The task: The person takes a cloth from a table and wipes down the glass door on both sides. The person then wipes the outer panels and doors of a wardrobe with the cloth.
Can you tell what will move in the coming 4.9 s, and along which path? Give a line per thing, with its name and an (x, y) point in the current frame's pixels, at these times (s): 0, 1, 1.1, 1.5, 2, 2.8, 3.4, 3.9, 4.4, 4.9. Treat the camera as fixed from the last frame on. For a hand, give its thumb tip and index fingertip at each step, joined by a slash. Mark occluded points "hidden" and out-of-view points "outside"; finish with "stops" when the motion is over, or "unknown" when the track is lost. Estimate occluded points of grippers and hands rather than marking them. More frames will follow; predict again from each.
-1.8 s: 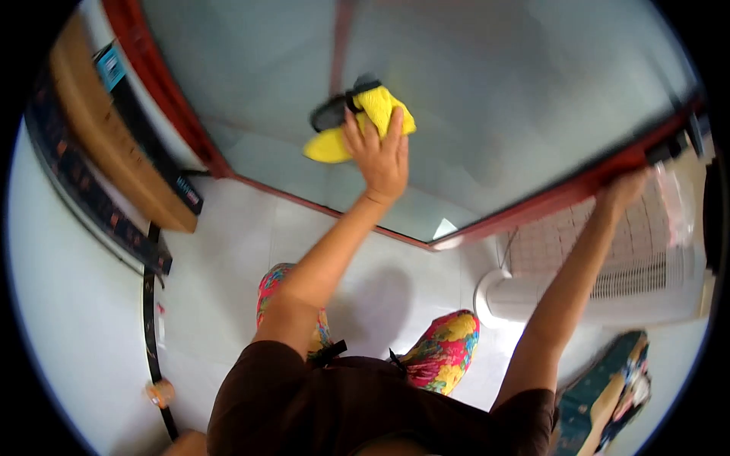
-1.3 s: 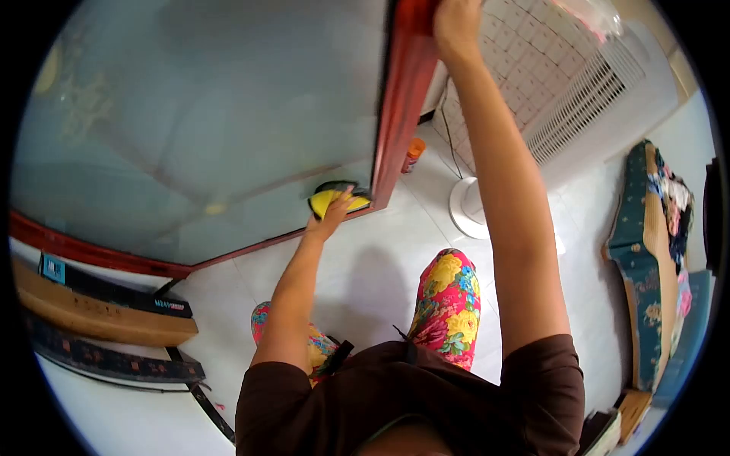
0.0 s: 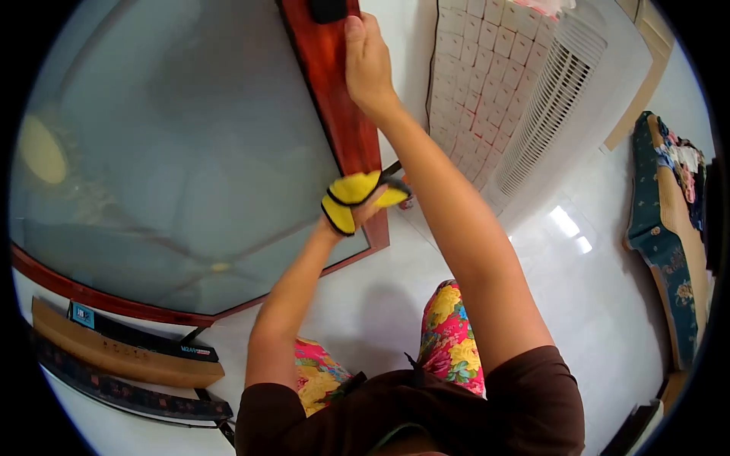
yellow cleaning cloth with dark trim: (358, 197) (164, 282) (142, 283) (62, 177) (183, 172) (142, 6) hidden hidden hidden hidden
frosted glass door with red wooden frame: (188, 148) (144, 181) (139, 182) (147, 174) (144, 119) hidden hidden hidden hidden hidden
left hand: (376, 203)/(385, 183) (154, 274)/(145, 281) (136, 273)/(127, 280) (92, 158)/(72, 136) (210, 182)/(210, 170) (169, 7)/outside unknown
right hand: (353, 18)/(350, 17) (376, 11)/(370, 8) (378, 10)/(370, 8) (379, 14)/(377, 7) (364, 1)/(352, 5) outside (473, 55)/(448, 82) unknown

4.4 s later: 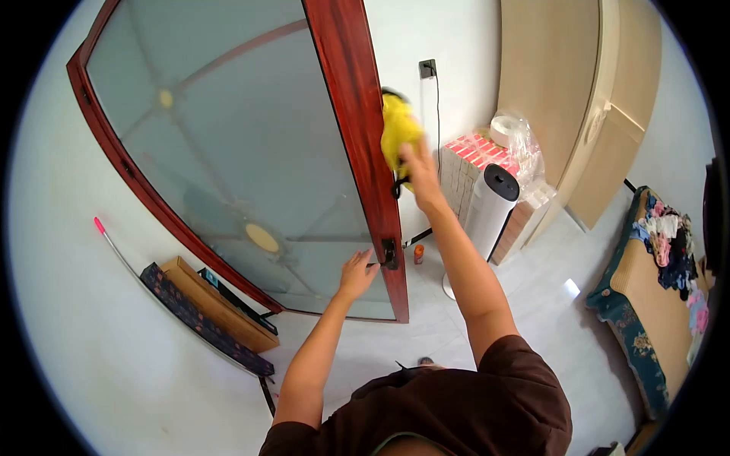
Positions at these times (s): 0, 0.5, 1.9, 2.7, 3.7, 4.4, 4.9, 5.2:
yellow cleaning cloth with dark trim: (398, 137) (401, 214) (39, 237) outside (125, 441) (115, 433) (170, 417) (102, 384)
frosted glass door with red wooden frame: (251, 177) (256, 185) (231, 252) (145, 347) (123, 348) (128, 353) (135, 360) (145, 368)
left hand: (377, 266)/(369, 248) (392, 292)/(380, 277) (364, 376)/(340, 361) outside/(193, 445) outside/(146, 455) outside/(151, 455) outside/(149, 454) outside/(150, 455)
right hand: (410, 149)/(412, 133) (401, 224)/(404, 195) unknown

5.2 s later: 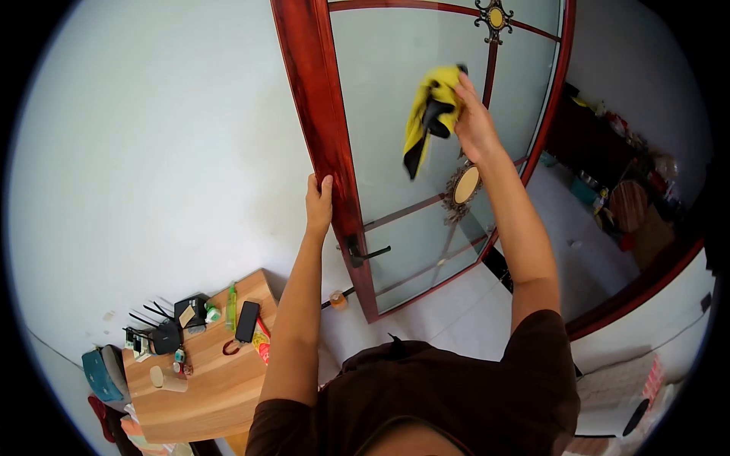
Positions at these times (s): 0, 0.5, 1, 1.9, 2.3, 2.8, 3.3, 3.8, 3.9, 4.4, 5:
yellow cleaning cloth with dark trim: (433, 112) (406, 36) (354, 47) (434, 91) (383, 104) (374, 2) (489, 38) (416, 92) (392, 105) (416, 34) (468, 101)
frosted glass door with red wooden frame: (428, 154) (426, 130) (431, 120) (422, 139) (429, 118) (414, 119) (418, 115) (429, 114) (426, 112) (422, 124) (420, 127)
left hand: (328, 176)/(328, 177) (326, 177)/(327, 173) (322, 173)/(324, 167) (318, 172)/(318, 164) (315, 165)/(317, 159) (312, 158)/(313, 152) (310, 155)/(310, 149) (310, 152)/(312, 148) (310, 153)/(311, 149) (311, 158)/(312, 157) (311, 163)/(312, 160)
right hand: (453, 90)/(447, 79) (380, 45)/(379, 12) (338, 66)/(328, 33) (428, 100)/(424, 82) (378, 112)/(367, 92) (370, 2)/outside (480, 39)/(502, 31) (401, 104)/(414, 81) (383, 114)/(376, 95) (408, 41)/(400, 19) (457, 100)/(482, 93)

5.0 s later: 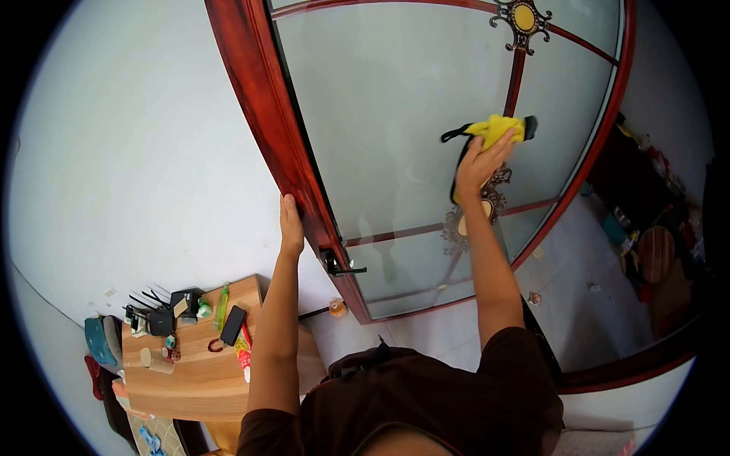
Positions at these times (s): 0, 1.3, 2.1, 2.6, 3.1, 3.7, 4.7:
yellow cleaning cloth with dark trim: (490, 137) (382, 208) (384, 129) (507, 2) (456, 98) outside (306, 101)
frosted glass door with red wooden frame: (428, 160) (435, 167) (447, 152) (440, 150) (426, 141) (422, 129) (434, 143)
left hand: (287, 196)/(294, 187) (290, 219)/(294, 204) (289, 214)/(295, 200) (288, 202)/(295, 190) (286, 186)/(296, 178) (289, 177)/(300, 173) (294, 166)/(302, 163)
right hand: (477, 135)/(511, 128) (384, 217)/(366, 218) (374, 142)/(381, 102) (490, 7)/outside (440, 102)/(465, 82) outside (293, 112)/(272, 105)

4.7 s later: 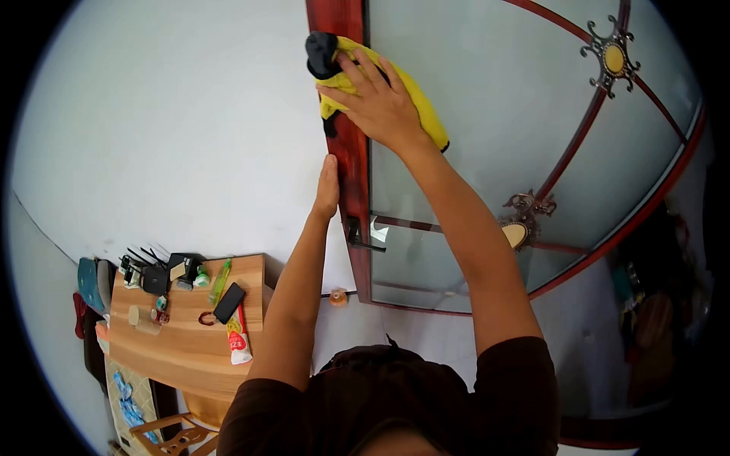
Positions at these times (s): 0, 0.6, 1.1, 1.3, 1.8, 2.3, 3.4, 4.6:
yellow cleaning cloth with dark trim: (367, 89) (364, 92) (367, 190) (370, 214) (276, 317) (237, 398) (199, 397) hidden
frosted glass door with red wooden frame: (496, 171) (485, 163) (551, 422) stops
left hand: (331, 158)/(341, 154) (332, 154)/(343, 150) (314, 285)/(320, 286) (291, 344)/(297, 344) (269, 397)/(275, 396) (267, 442)/(273, 440) outside unknown
right hand: (347, 100)/(321, 85) (346, 108)/(324, 88) (362, 198)/(341, 197) (362, 220)/(345, 220) (280, 314)/(258, 303) (256, 403)/(240, 404) (209, 396)/(206, 401) unknown

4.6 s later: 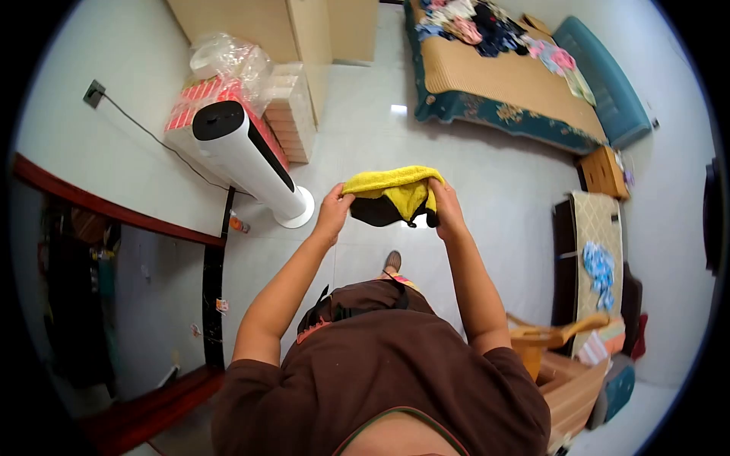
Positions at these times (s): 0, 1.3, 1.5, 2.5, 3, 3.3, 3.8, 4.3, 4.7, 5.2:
yellow cleaning cloth with dark trim: (392, 193) (350, 50) (350, 37) outside outside outside outside outside outside outside
left hand: (356, 196)/(358, 187) (328, 41)/(342, 40) (318, 53)/(325, 57) outside outside outside outside outside outside outside
right hand: (430, 180)/(419, 176) (370, 44)/(358, 50) (356, 25)/(357, 28) outside outside outside stops

